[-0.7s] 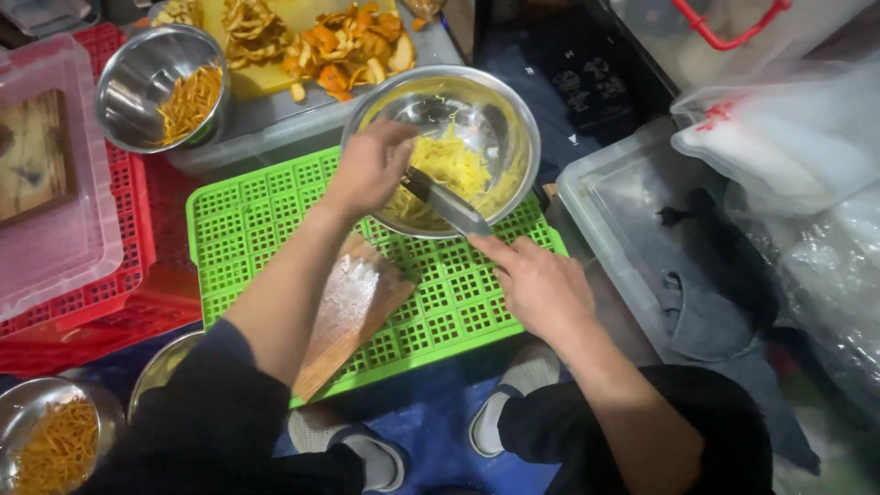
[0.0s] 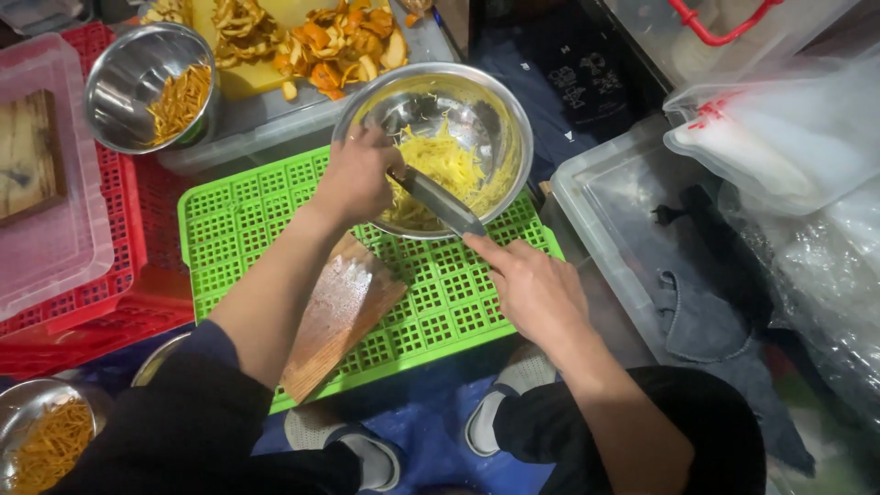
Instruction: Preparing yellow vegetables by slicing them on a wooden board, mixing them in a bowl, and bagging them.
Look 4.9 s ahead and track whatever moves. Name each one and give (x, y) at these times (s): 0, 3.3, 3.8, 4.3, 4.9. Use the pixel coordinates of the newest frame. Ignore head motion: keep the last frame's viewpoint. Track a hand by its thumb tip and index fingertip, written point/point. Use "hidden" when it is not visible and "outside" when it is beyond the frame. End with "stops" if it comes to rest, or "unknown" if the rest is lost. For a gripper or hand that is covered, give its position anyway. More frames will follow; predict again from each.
red-handled kitchen knife: (451, 212) (365, 289) hidden hidden (433, 327)
left hand: (383, 181)/(402, 177) (251, 447)/(270, 436) outside outside outside
right hand: (498, 275)/(470, 244) (411, 317)/(393, 289) unknown

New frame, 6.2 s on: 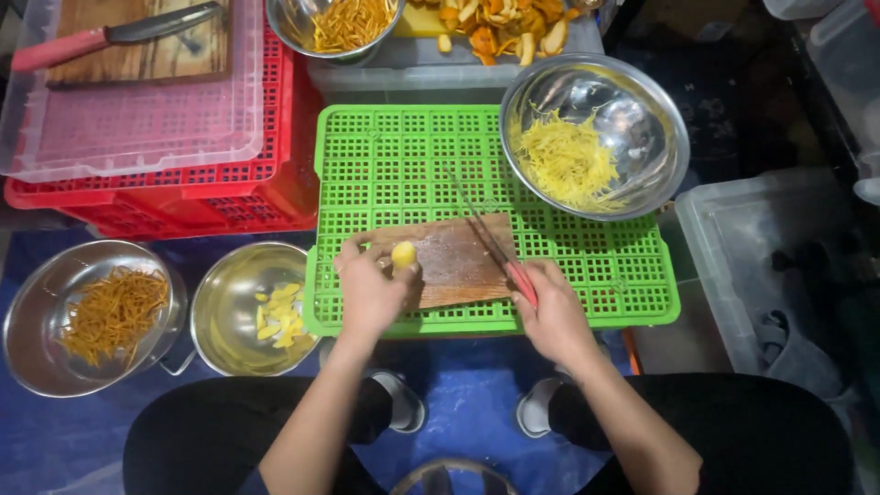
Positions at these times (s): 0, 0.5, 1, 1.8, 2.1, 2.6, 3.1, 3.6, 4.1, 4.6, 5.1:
red-handled kitchen knife: (498, 249) (481, 296) (474, 284) (475, 295) (472, 295) (465, 285) (460, 273) (458, 269) (464, 278) stops
peeled yellow ginger piece: (403, 254) (447, 260) stops
left hand: (415, 266)/(399, 253) (452, 271)/(438, 260) (452, 273)/(449, 253) stops
right hand: (514, 296)/(514, 268) (502, 355)/(506, 309) (498, 358)/(492, 307) (501, 365)/(488, 317) (493, 368)/(485, 314) (486, 357)/(479, 307) (477, 339)/(470, 292) (470, 336)/(467, 287) (479, 348)/(477, 298) stops

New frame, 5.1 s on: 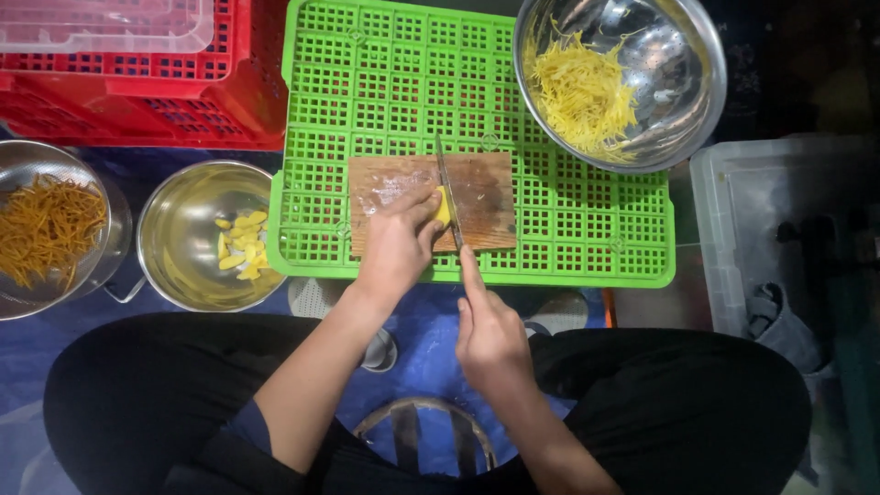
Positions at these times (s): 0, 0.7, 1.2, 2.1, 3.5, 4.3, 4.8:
red-handled kitchen knife: (454, 223) (455, 229) (454, 220) (458, 224) (458, 242) (457, 236) (455, 224)
right hand: (466, 302)/(464, 247) (466, 307)/(465, 251) (465, 295)/(463, 238) (469, 300)/(472, 245) (466, 319)/(461, 269) (462, 313)/(462, 257) (465, 300)/(467, 244)

